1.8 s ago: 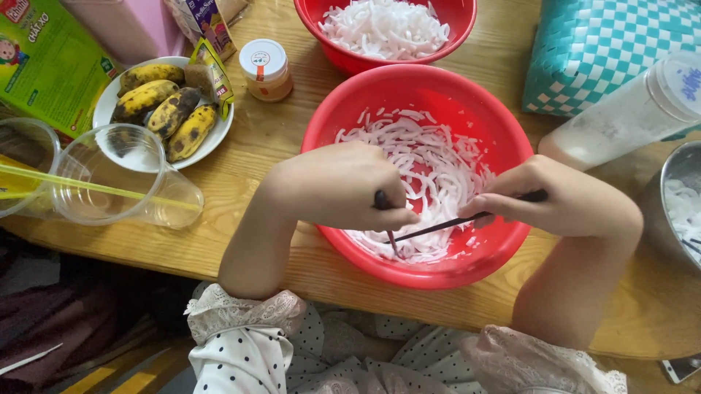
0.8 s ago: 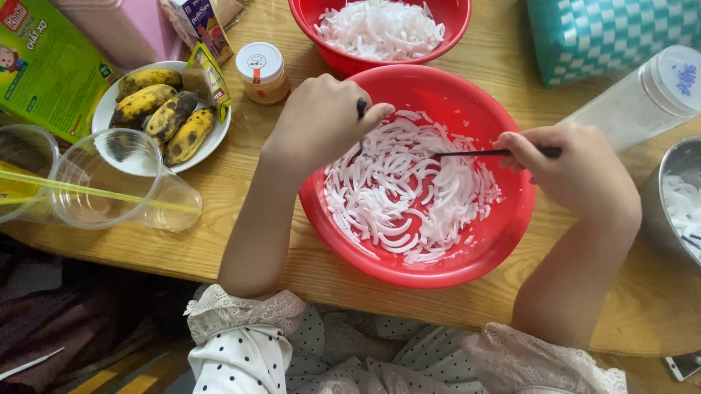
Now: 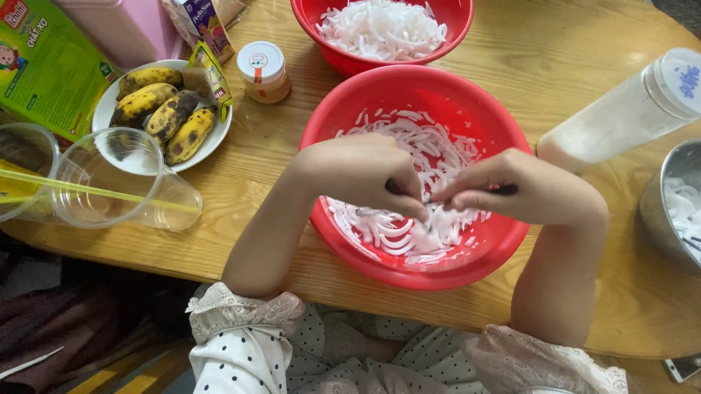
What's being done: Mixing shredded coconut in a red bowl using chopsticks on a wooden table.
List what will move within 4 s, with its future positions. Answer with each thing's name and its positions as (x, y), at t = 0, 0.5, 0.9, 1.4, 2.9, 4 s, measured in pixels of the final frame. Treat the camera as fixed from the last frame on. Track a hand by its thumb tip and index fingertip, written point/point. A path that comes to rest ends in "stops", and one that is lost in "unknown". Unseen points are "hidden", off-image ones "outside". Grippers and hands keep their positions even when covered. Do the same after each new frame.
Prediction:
black chopstick: (396, 188) (373, 200) (336, 139) (378, 123) (382, 120) (408, 195)
black chopstick: (476, 194) (499, 225) (531, 171) (471, 144) (479, 147) (489, 194)
left hand: (426, 221)/(397, 211) (416, 179)/(368, 207) (363, 93)/(315, 137) (408, 104)/(370, 135) (407, 110)/(371, 135) (433, 188)/(418, 203)
right hand: (454, 206)/(435, 196) (508, 201)/(494, 221) (540, 143)/(525, 164) (470, 145)/(465, 145) (476, 129)/(473, 159) (480, 166)/(469, 200)

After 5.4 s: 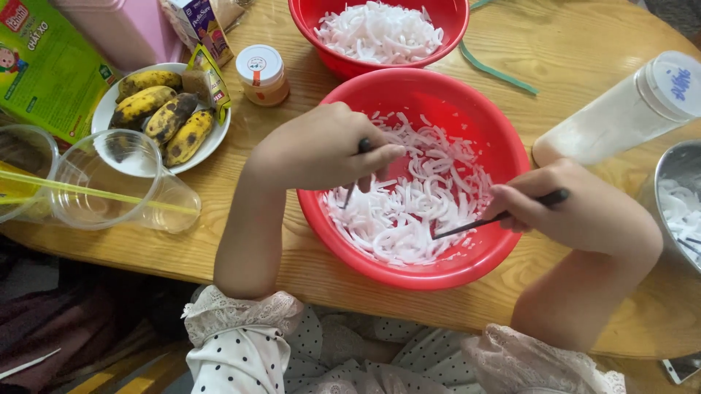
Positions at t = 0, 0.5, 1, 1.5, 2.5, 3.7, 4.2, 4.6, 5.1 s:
black chopstick: (355, 177) (392, 180) (388, 116) (338, 152) (389, 231) (366, 121) (359, 149) (408, 187) (396, 219)
black chopstick: (499, 217) (483, 196) (469, 136) (519, 191) (510, 252) (518, 158) (497, 158) (466, 163) (467, 191)
shredded coconut: (409, 195) (406, 198) (408, 196) (409, 198) (422, 204) (407, 207) (407, 206) (404, 214) (408, 207)
left hand: (400, 151)/(370, 182) (429, 160)/(414, 181) (420, 117)/(388, 132) (373, 117)/(348, 164) (420, 223)/(417, 234) (402, 114)/(373, 133) (396, 107)/(379, 142) (439, 178)/(431, 190) (430, 251)/(414, 259)
right hand: (493, 190)/(485, 212) (477, 178)/(461, 196) (473, 127)/(467, 139) (514, 164)/(505, 194) (517, 233)/(494, 247) (540, 139)/(517, 149) (499, 138)/(488, 159) (457, 159)/(451, 165) (461, 195)/(441, 195)

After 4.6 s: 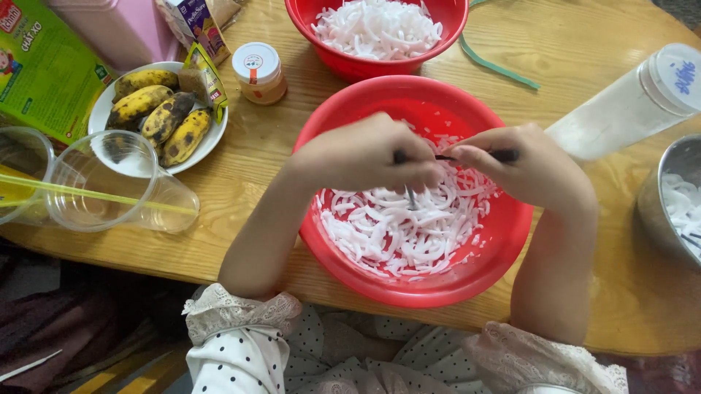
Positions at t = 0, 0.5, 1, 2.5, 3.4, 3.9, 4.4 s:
black chopstick: (406, 183) (395, 215) (360, 137) (363, 197) (363, 193) (354, 172) (356, 163)
black chopstick: (466, 158) (467, 186) (499, 212) (483, 220) (459, 200) (530, 156) (505, 214)
left hand: (438, 173)/(430, 186) (429, 247)/(412, 255) (388, 132)/(350, 162) (412, 182)/(390, 209) (407, 165)/(396, 196) (404, 137)/(381, 171) (404, 121)/(367, 155)
right hand: (456, 154)/(451, 160) (461, 190)/(441, 191) (497, 185)/(487, 215) (477, 206)/(465, 225) (448, 196)/(437, 207) (529, 137)/(519, 154) (500, 198)/(491, 212)

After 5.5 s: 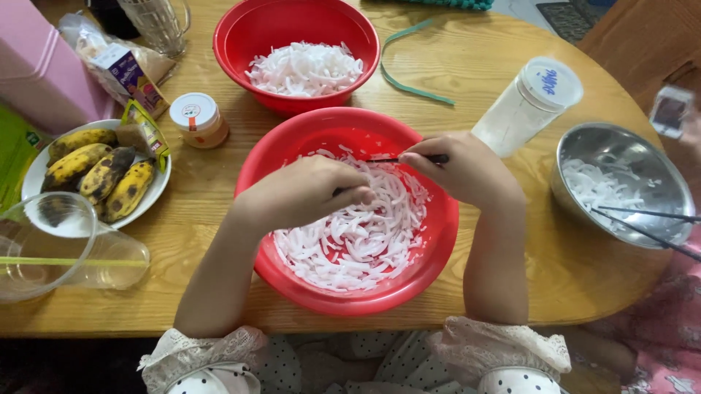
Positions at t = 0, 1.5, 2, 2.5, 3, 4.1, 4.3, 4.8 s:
black chopstick: (338, 192) (320, 211) (344, 205) (288, 202) (354, 208) (330, 186) (311, 176) (329, 191)
black chopstick: (403, 160) (415, 208) (408, 175) (432, 207) (393, 156) (414, 182) (406, 171) (397, 191)
left hand: (371, 195)/(365, 204) (354, 211)/(355, 232) (370, 213)/(366, 220) (328, 178)/(315, 204) (373, 205)/(367, 209) (354, 184)/(353, 185) (349, 166)/(330, 175) (364, 175)/(343, 186)
right hand: (404, 159)/(402, 161) (413, 204)/(430, 224) (407, 165)/(402, 172) (422, 188)/(434, 212) (394, 154)/(396, 162) (411, 170)/(407, 182) (404, 159)/(402, 172) (392, 166)/(397, 185)

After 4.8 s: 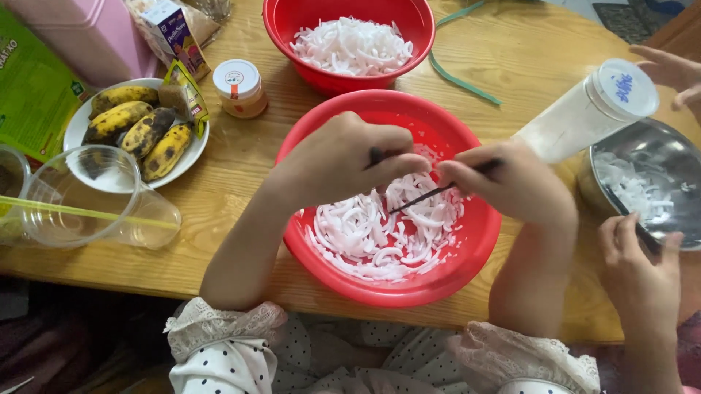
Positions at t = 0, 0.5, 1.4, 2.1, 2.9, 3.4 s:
black chopstick: (380, 181) (388, 201) (404, 223) (378, 254) (404, 251) (397, 265)
black chopstick: (444, 188) (457, 179) (449, 186) (430, 246) (425, 208) (422, 220)
shredded coconut: (383, 219) (388, 221) (401, 233) (404, 199) (396, 264) (396, 264)
left hand: (422, 168)/(394, 177) (422, 208)/(402, 218) (450, 230)/(418, 234) (406, 278)/(390, 259) (430, 232)/(430, 199) (438, 241)/(434, 216)
right hand: (443, 162)/(444, 182) (444, 163)/(443, 186) (424, 181)/(435, 202) (416, 250)/(420, 258) (397, 234)/(398, 225) (391, 240)/(387, 236)

